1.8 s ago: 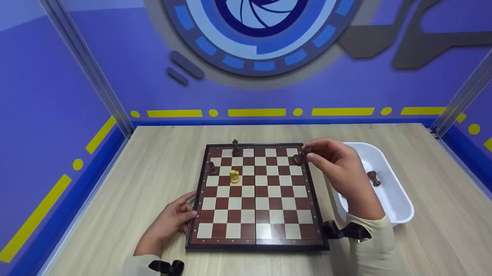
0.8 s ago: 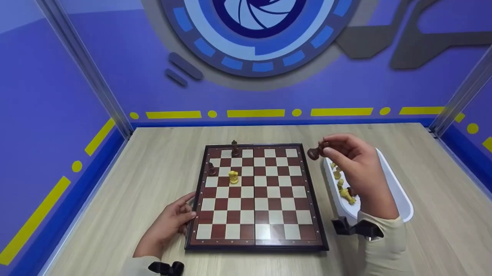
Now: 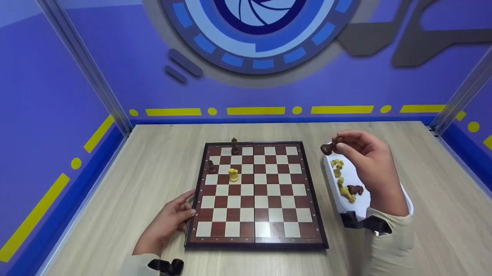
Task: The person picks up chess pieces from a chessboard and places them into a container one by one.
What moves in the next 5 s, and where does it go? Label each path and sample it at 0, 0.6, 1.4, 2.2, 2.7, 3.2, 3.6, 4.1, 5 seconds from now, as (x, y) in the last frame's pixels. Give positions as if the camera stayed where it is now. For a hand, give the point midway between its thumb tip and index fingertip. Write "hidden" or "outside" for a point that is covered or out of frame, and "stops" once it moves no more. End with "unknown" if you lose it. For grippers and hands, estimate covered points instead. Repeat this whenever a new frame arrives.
dark brown chess queen: (330, 147) (340, 147) (344, 149) (345, 151) (346, 151) (345, 152) (346, 153) (349, 154) (343, 178)
right hand: (339, 144) (348, 143) (353, 144) (353, 146) (354, 146) (353, 147) (354, 147) (356, 149) (357, 155)

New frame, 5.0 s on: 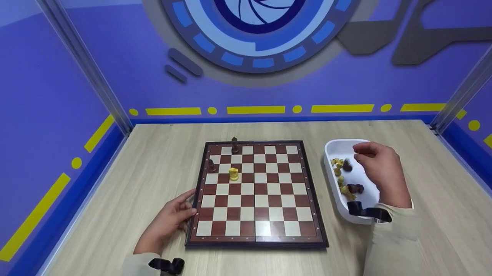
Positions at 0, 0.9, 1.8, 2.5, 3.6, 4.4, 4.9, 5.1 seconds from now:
right hand: (357, 154) (344, 151) (310, 151) (275, 150) (245, 163) (233, 175) stops

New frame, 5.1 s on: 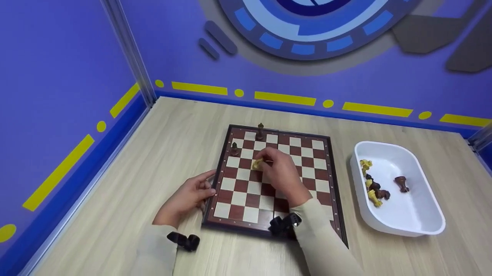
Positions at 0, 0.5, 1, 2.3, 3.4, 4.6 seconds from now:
yellow chess knight: (258, 164) (271, 156) (305, 148) (367, 159) (384, 168) (387, 176)
right hand: (261, 163) (276, 155) (310, 148) (372, 156) (390, 165) (391, 170)

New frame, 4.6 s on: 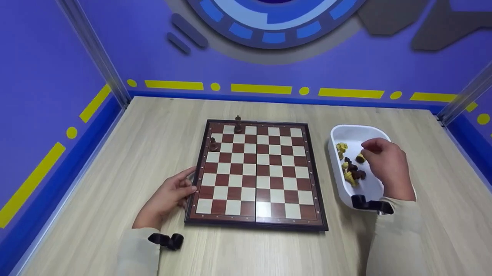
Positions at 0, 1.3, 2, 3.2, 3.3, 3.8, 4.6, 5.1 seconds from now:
dark brown chess bishop: (214, 144) (214, 144) (214, 144) (214, 144) (214, 144) (214, 144) (214, 145) (226, 144)
right hand: (365, 150) (293, 129) (257, 133) (221, 141) (220, 140) (215, 142) (219, 141) (230, 140)

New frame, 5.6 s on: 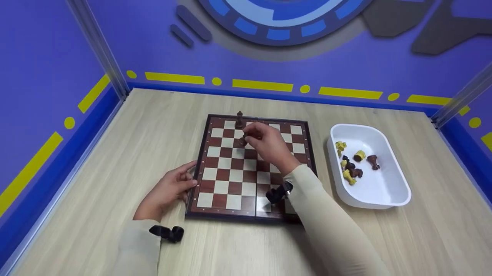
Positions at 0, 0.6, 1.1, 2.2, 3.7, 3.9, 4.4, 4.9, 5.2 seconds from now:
dark brown chess bishop: (245, 140) (267, 142) (283, 143) (331, 143) (354, 155) stops
right hand: (247, 138) (268, 142) (287, 143) (336, 141) (366, 147) (365, 148) (359, 149) (348, 143) (340, 138)

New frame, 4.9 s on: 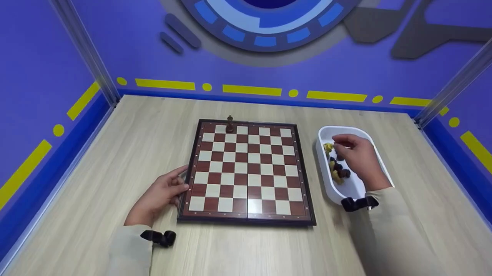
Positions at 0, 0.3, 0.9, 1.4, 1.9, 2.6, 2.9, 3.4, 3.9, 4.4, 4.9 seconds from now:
right hand: (335, 144) (327, 139) (309, 135) (293, 132) (284, 130) (272, 126) (268, 126) (258, 126) (244, 126) (234, 125) (230, 121)

